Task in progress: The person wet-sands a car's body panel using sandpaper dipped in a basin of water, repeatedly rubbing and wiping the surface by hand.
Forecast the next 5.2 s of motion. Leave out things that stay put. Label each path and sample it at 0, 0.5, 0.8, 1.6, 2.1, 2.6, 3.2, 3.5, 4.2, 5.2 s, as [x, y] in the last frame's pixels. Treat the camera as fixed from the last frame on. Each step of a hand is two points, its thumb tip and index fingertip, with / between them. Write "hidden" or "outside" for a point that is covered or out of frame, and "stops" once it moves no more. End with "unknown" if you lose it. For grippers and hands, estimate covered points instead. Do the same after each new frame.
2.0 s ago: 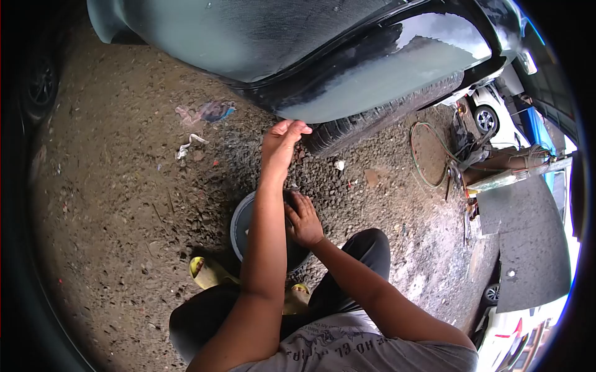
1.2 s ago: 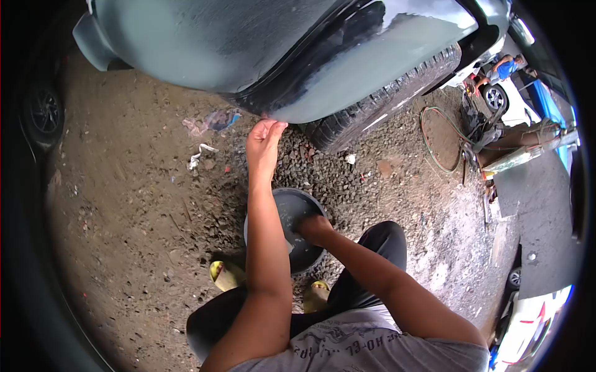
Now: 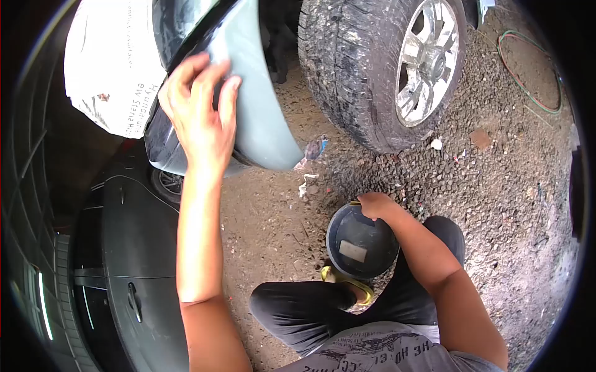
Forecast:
dark sandpaper with yellow backing pad: [356, 203] [357, 207] [357, 204] [334, 213] [360, 204] [378, 207] [380, 197] [382, 195] [363, 197] [366, 195]
left hand: [231, 79]/[225, 61] [279, 113]/[259, 67] [279, 151]/[266, 105] [254, 80]/[240, 29] [270, 40]/outside [255, 21]/outside [259, 29]/[223, 7] [207, 66]/[185, 67] [213, 95]/[170, 78] [231, 155]/[245, 162]
right hand: [368, 208]/[366, 209] [370, 213]/[365, 210] [366, 213]/[363, 205] [336, 209]/[336, 195] [353, 199]/[362, 189] [366, 193]/[363, 193] [374, 187]/[369, 184] [375, 186]/[370, 184] [357, 195]/[353, 193] [364, 199]/[368, 192]

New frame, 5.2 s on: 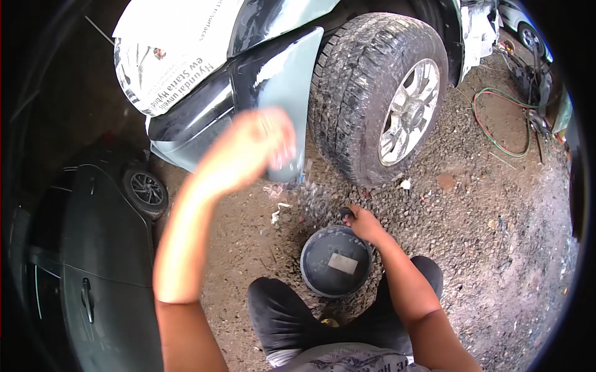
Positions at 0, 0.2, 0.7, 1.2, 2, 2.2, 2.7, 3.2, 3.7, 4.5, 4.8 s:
dark sandpaper with yellow backing pad: [347, 215] [343, 215] [347, 215] [339, 221] [342, 220] [340, 219] [344, 219] [237, 123] [241, 114] [239, 112] [247, 140]
left hand: [292, 132]/[291, 144] [311, 66]/[300, 35] [270, 83]/[247, 52] [280, 141]/[242, 105] [288, 181]/[254, 158] [286, 140]/[245, 112] [288, 167]/[250, 146] [340, 234]/[335, 221] [333, 230]/[331, 219] stops
right hand: [346, 218]/[349, 213] [342, 219]/[344, 213] [347, 219]/[347, 213] [337, 225]/[339, 218] [341, 224]/[344, 217] [339, 224]/[343, 217] [340, 224]/[345, 216] [242, 123]/[225, 118] [244, 113]/[234, 113] [242, 108]/[230, 110] [256, 151]/[248, 151]

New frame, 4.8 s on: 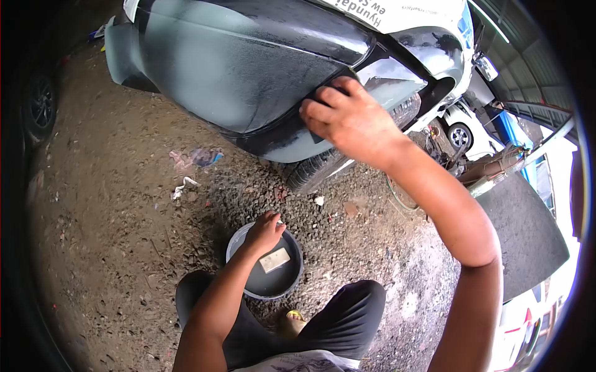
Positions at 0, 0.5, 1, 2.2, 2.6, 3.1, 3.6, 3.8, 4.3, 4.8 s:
dark sandpaper with yellow backing pad: [328, 104] [319, 126] [320, 126] [327, 214] [309, 205] [313, 211] [312, 216] [305, 220] [270, 243] [275, 235]
left hand: [284, 226]/[277, 214] [278, 223]/[271, 212] [277, 221]/[269, 211] [302, 221]/[294, 230] [401, 90]/[417, 75] [349, 140]/[364, 108] [293, 179]/[273, 159] [273, 185]/[247, 168] [309, 172]/[295, 157] [299, 159]/[260, 145]
right hand: [335, 123]/[312, 114] [320, 147]/[290, 133] [307, 161]/[284, 142] [328, 218]/[325, 214] [311, 211]/[308, 206] [315, 217]/[313, 211] [314, 220]/[313, 216] [308, 225]/[306, 224] [276, 249]/[269, 246] [265, 261]/[261, 260]

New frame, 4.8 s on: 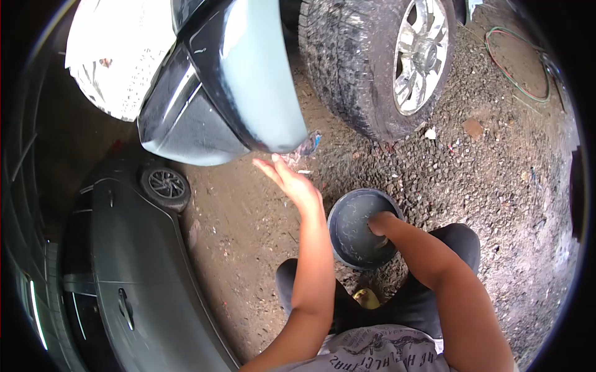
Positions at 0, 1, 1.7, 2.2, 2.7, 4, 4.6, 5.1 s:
dark sandpaper with yellow backing pad: [358, 205] [350, 187] outside outside outside hidden outside outside
left hand: [275, 154]/[257, 155] [269, 75]/[265, 28] [261, 74]/[220, 10] [254, 55]/[214, 9] unknown
right hand: [375, 227]/[373, 227] [358, 197]/[355, 194] outside outside outside [240, 17]/outside outside outside

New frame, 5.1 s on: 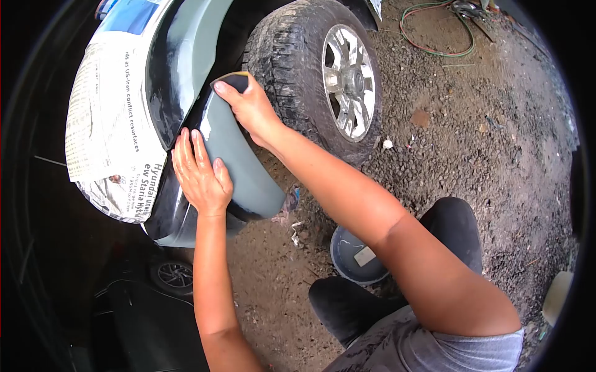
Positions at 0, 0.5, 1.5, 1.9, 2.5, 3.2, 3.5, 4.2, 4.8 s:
dark sandpaper with yellow backing pad: [233, 83] [247, 110] [259, 171] [267, 181] [276, 194] [265, 180] [284, 202] [223, 91] [218, 90]
left hand: [217, 157]/[194, 129] [219, 157]/[195, 129] [225, 158]/[189, 132] [223, 156]/[189, 131] [228, 156]/[192, 130] [229, 155]/[198, 127] [227, 154]/[194, 129] [218, 155]/[193, 129] [215, 162]/[190, 132]
right hand: [216, 85]/[223, 84] [227, 113]/[228, 113] [258, 184]/[261, 149] [233, 158]/[244, 123] [280, 203]/[274, 175] [262, 192]/[265, 162] [276, 211]/[280, 183] [219, 100]/[225, 77] [231, 93]/[213, 77]

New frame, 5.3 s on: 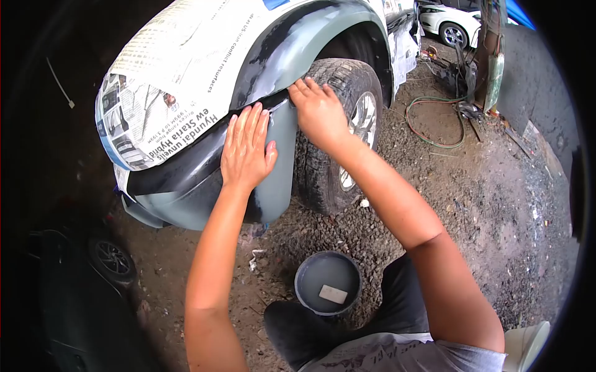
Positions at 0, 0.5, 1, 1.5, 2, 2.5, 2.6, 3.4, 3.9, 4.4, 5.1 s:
dark sandpaper with yellow backing pad: [315, 148] [324, 192] [329, 223] [321, 240] hidden hidden hidden hidden [321, 249] [285, 79] [288, 82]
left hand: [268, 143]/[267, 111] [268, 143]/[266, 110] [270, 137]/[268, 113] [305, 75]/[296, 66] [303, 81]/[292, 66] [329, 293]/[328, 294] [333, 291]/[332, 289] [340, 288]/[332, 288] [324, 248]/[321, 245] [292, 80]/[272, 78] [298, 88]/[282, 71]
right hand: [301, 104]/[294, 85] [301, 107]/[294, 86] [336, 231]/[329, 222] [329, 248]/[323, 245] [327, 267]/[324, 268] [337, 285]/[334, 285] [333, 282]/[332, 282] [331, 261]/[327, 259] [327, 260]/[324, 259] [323, 272]/[319, 248] [323, 269]/[318, 248]

